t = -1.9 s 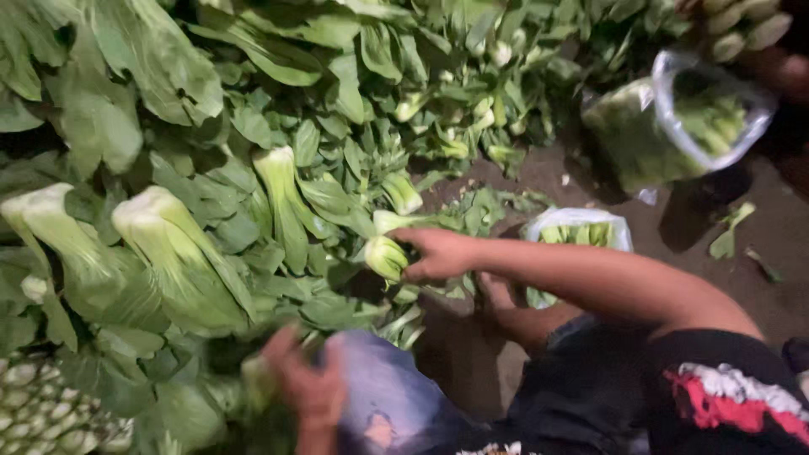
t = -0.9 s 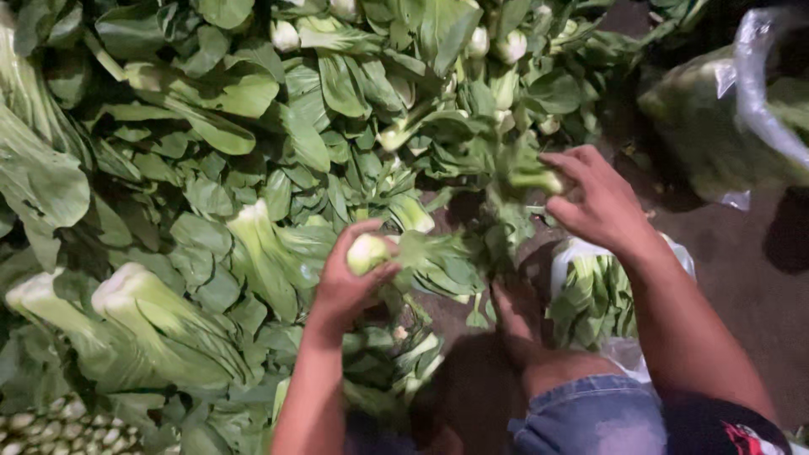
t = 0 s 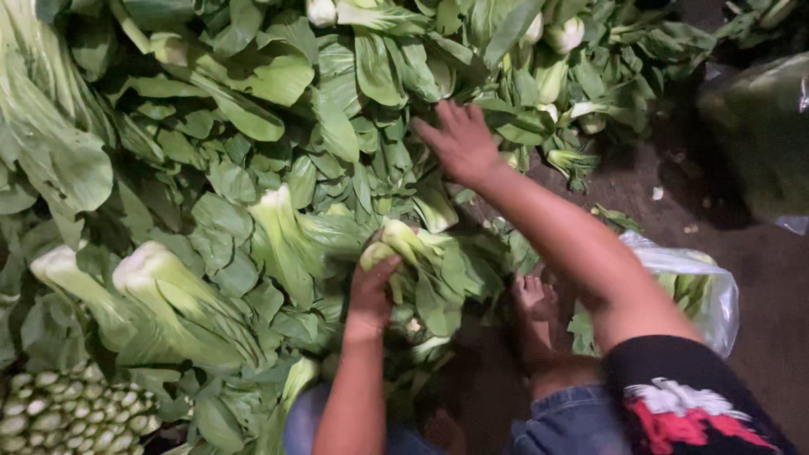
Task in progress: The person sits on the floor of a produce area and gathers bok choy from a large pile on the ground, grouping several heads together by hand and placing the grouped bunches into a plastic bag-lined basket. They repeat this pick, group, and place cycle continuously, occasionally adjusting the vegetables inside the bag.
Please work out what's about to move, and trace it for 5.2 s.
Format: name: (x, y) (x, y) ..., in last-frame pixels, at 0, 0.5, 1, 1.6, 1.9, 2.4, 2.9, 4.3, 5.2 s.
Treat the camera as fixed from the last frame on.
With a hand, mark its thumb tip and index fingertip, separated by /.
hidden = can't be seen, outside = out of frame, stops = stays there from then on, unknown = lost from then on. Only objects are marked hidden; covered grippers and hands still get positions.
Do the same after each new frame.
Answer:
large bunch of bok choy: (411, 259) (407, 244) (439, 234) (421, 279) (422, 266) (472, 254) (444, 289) (480, 276) (481, 291)
left hand: (394, 260)/(405, 226) (413, 270)/(414, 209) (454, 257)/(432, 205) (414, 300)/(406, 239) (415, 287)/(408, 226) (458, 286)/(465, 214) (405, 280)/(417, 256) (436, 284)/(444, 225) (455, 277)/(458, 257)
right hand: (443, 146)/(420, 121) (507, 250)/(491, 208) (469, 246)/(467, 220) (539, 51)/(565, 9) (585, 104)/(605, 57) (502, 266)/(512, 201) (525, 160)/(521, 159) (531, 241)/(530, 201) (482, 307)/(524, 235)

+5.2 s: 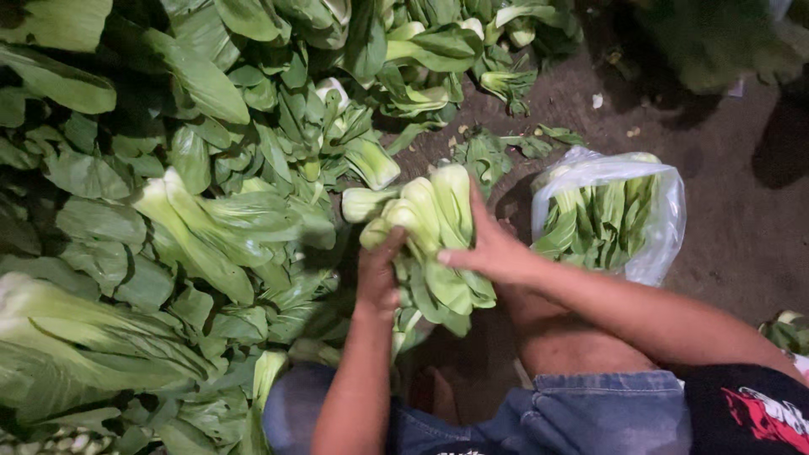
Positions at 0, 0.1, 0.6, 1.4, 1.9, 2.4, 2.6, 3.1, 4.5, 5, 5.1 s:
small clear plastic bag of bok choy: (608, 217) (608, 217) (608, 217) (608, 217) (566, 218) (541, 179) (526, 199) (549, 208) (553, 208) stops
large bunch of bok choy: (432, 238) (433, 236) (431, 219) (751, 181) outside (762, 169) (595, 170) (540, 220) (526, 226) (549, 240) (549, 240)
left hand: (402, 229)/(403, 207) (405, 224)/(401, 202) (423, 227)/(387, 186) (488, 233)/(499, 201) (541, 251)/(537, 241) (499, 215)/(469, 212) (517, 256)/(502, 246) (504, 271)/(482, 259) (486, 218)/(479, 221) (488, 216)/(480, 212) (488, 214)/(481, 210)
right hand: (436, 254)/(467, 169) (432, 258)/(471, 172) (437, 275)/(481, 166) (711, 249)/outside (779, 218)/outside (733, 228)/outside (641, 214)/(623, 136) (580, 243)/(529, 184) (537, 243)/(518, 213) (576, 189)/(575, 160) (557, 189)/(550, 160)

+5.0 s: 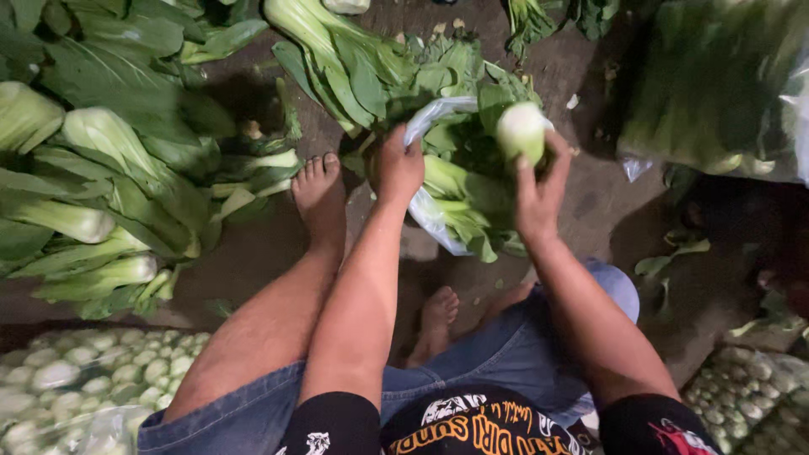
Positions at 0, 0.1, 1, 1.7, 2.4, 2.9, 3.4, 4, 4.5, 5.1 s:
small clear plastic bag of bok choy: (470, 174) (475, 174) (469, 165) (472, 178) (478, 178) (477, 179) (473, 179) (481, 174) (488, 167) (476, 190)
large bunch of bok choy: (458, 190) (458, 190) (449, 171) (451, 204) (454, 204) (452, 201) (455, 187) (477, 175) (484, 169) (472, 200)
left hand: (417, 137)/(412, 129) (418, 135)/(414, 128) (402, 139)/(397, 120) (409, 224)/(405, 220) (414, 224)/(417, 221) (407, 221)/(408, 218) (408, 203)/(398, 199) (420, 144)/(406, 132) (438, 134)/(427, 119) (371, 113)/(372, 98)
right hand: (512, 158)/(531, 131) (497, 148)/(511, 117) (433, 188)/(434, 142) (453, 220)/(434, 199) (457, 221)/(449, 206) (445, 231)/(443, 205) (435, 225)/(426, 198) (439, 201)/(426, 157) (427, 185)/(427, 152) outside

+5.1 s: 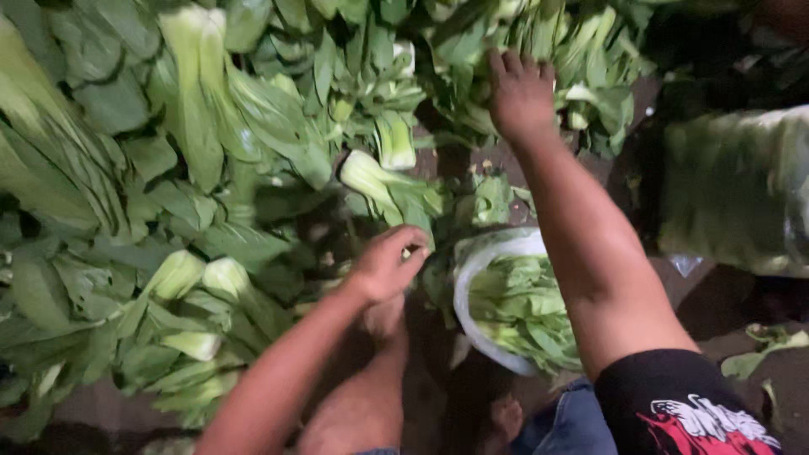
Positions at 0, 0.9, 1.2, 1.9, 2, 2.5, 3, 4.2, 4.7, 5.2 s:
small clear plastic bag of bok choy: (516, 301) (516, 301) (516, 301) (516, 301) (516, 301) (516, 301) (520, 297) (523, 282) stops
bunch of three bok choy heads: hidden (364, 215) (382, 221) (316, 241) (333, 246) (449, 261) (537, 313) (481, 281) (488, 272) (507, 273)
left hand: (422, 250)/(423, 237) (395, 225)/(387, 201) (404, 233)/(406, 185) (337, 226)/(330, 181) (356, 231)/(347, 186) (419, 235)/(436, 169) (470, 265)/(452, 234) (456, 247)/(453, 232) (476, 238)/(476, 230) (473, 238)/(474, 224)
right hand: (491, 93)/(497, 49) (450, 208)/(430, 179) (425, 216)/(409, 175) (488, 235)/(482, 177) (453, 255)/(450, 202) (452, 287)/(539, 161) (534, 322)/(532, 260) (494, 286)/(474, 254) (499, 276)/(482, 247) (485, 268)/(480, 244)

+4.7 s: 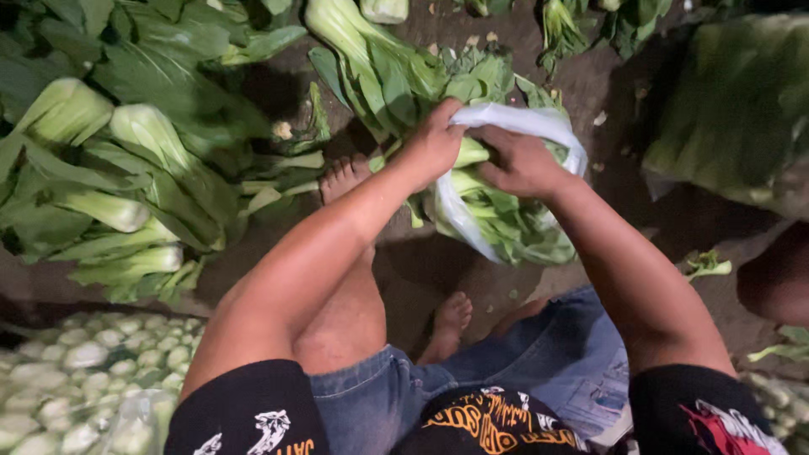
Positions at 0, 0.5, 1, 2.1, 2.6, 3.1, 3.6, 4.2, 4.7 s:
small clear plastic bag of bok choy: (508, 181) (508, 181) (510, 183) (501, 191) (487, 193) (467, 191) stops
bunch of three bok choy heads: (478, 157) (497, 161) (511, 156) (494, 170) (494, 170) (494, 170) (494, 170) (494, 170) hidden
bunch of small white-based bok choy: hidden hidden hidden hidden hidden hidden (491, 35) (327, 108) (377, 105)
left hand: (462, 125)/(463, 117) (458, 125)/(462, 109) (447, 181)/(437, 165) (424, 218)/(427, 200) (407, 187)/(409, 171) (372, 159)/(376, 140) (369, 152)/(367, 121) (355, 125)/(337, 80) (388, 140)/(403, 46)
right hand: (481, 171)/(468, 136) (466, 161)/(466, 133) (468, 194)/(459, 162) (460, 240)/(439, 215) (436, 235)/(424, 218) (557, 6)/outside (515, 74)/(537, 33) (522, 8)/outside (488, 120)/(483, 31)

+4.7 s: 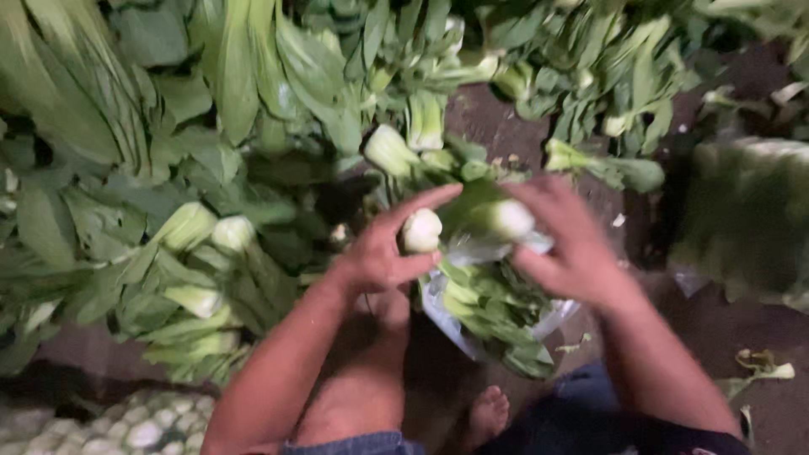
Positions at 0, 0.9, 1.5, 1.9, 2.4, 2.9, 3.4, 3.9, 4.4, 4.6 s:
bunch of small white-based bok choy: (422, 233) (338, 209) (362, 224) (326, 263) (374, 246) (378, 249) (317, 268) (347, 228) (359, 253) (351, 246)
left hand: (430, 259)/(443, 191) (353, 225)/(329, 173) (383, 255)/(361, 184) (329, 295)/(333, 215) (372, 299)/(382, 200) (369, 290)/(365, 217) (286, 274)/(285, 226) (348, 270)/(317, 196) (354, 290)/(336, 219) (345, 283)/(332, 216)
right hand: (512, 245)/(505, 181) (498, 144)/(514, 109) (414, 217)/(404, 186) (485, 90)/(487, 60) (497, 242)/(496, 167) (418, 250)/(427, 195) (490, 188)/(480, 157) (516, 267)/(509, 224) (400, 268)/(395, 223) (381, 270)/(380, 213)

